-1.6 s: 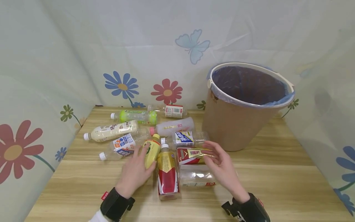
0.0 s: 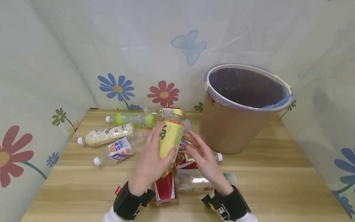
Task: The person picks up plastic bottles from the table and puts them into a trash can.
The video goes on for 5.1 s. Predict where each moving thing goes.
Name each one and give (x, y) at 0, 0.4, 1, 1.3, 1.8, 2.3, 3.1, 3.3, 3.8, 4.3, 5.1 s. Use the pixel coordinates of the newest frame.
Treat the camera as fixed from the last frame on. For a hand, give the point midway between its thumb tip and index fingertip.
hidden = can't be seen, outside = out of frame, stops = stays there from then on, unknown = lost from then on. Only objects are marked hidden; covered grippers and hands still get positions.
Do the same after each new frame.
yellow-label tea bottle: (171, 139) (175, 139) (185, 143) (186, 143) (188, 140) (199, 109) (238, 72) (235, 77) (230, 81) hidden hidden
left hand: (173, 135) (176, 136) (179, 139) (179, 139) (178, 138) (179, 137) (178, 140) (178, 141) (179, 142) (178, 142) (173, 148)
right hand: (189, 138) (190, 136) (193, 135) (192, 137) (195, 134) (207, 103) (243, 65) (240, 73) (237, 80) (235, 80) (232, 97)

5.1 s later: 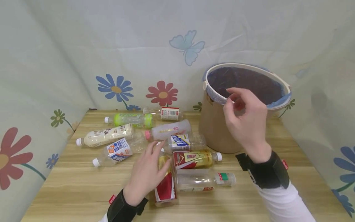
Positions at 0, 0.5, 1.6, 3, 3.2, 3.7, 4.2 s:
red and gold label bottle: (166, 181) (166, 181) (159, 175) (153, 172) (152, 172) (155, 156) (172, 138)
left hand: (172, 149) (173, 156) (168, 164) (161, 164) (160, 163) (163, 149) (175, 131)
right hand: (230, 96) (212, 130) (206, 132) (196, 137) stops

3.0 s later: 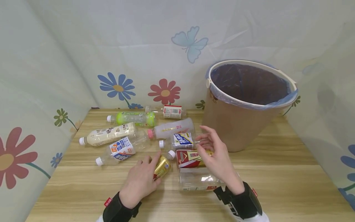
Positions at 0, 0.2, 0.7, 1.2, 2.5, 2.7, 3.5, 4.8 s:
red and gold label bottle: (156, 171) (155, 171) (159, 156) (175, 138) (187, 141) (187, 141) (190, 141) (247, 57)
left hand: (164, 163) (163, 162) (166, 148) (178, 130) (182, 134) (181, 135) (179, 135) (192, 141)
right hand: (199, 136) (200, 136) (200, 135) (198, 135) (193, 135) (191, 137) (194, 136) (249, 54)

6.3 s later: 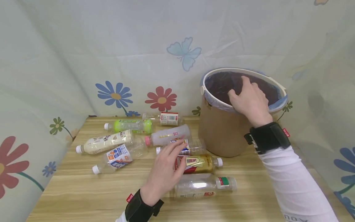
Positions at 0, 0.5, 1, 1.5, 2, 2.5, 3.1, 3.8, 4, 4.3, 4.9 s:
clear bottle with red, white and green label: (202, 186) (202, 186) (202, 186) (200, 185) (199, 184) (191, 188) (191, 188) (181, 173) (181, 171) (182, 161) (184, 156)
left hand: (189, 149) (189, 154) (193, 171) (197, 185) (196, 186) (184, 185) (183, 184) (177, 159) (173, 150) (170, 137) (175, 135)
right hand: (239, 83) (237, 87) (219, 126) (209, 139) (208, 140) (207, 140) (206, 141) (198, 145) (192, 149) (186, 153) (188, 148)

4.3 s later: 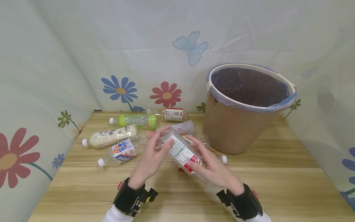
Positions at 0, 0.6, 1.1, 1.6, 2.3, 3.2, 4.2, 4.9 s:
clear bottle with red, white and green label: (187, 157) (190, 152) (190, 152) (190, 152) (207, 129) (254, 54) (240, 93) hidden
left hand: (175, 133) (180, 132) (182, 134) (180, 131) (187, 129) (226, 109) (232, 113) (207, 123)
right hand: (190, 149) (193, 144) (194, 144) (193, 143) (208, 120) (258, 46) (252, 75) (247, 76)

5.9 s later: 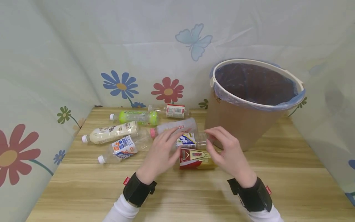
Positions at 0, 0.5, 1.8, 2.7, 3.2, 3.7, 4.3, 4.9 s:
red and gold label bottle: (201, 159) (201, 159) (195, 162) (194, 165) (192, 165) (194, 155) (198, 147) (201, 142)
left hand: (185, 138) (181, 141) (182, 141) (182, 142) (181, 140) (177, 135) (176, 135) (181, 136)
right hand: (208, 136) (197, 149) (195, 160) (194, 163) (192, 162) (193, 151) (199, 140) (204, 135)

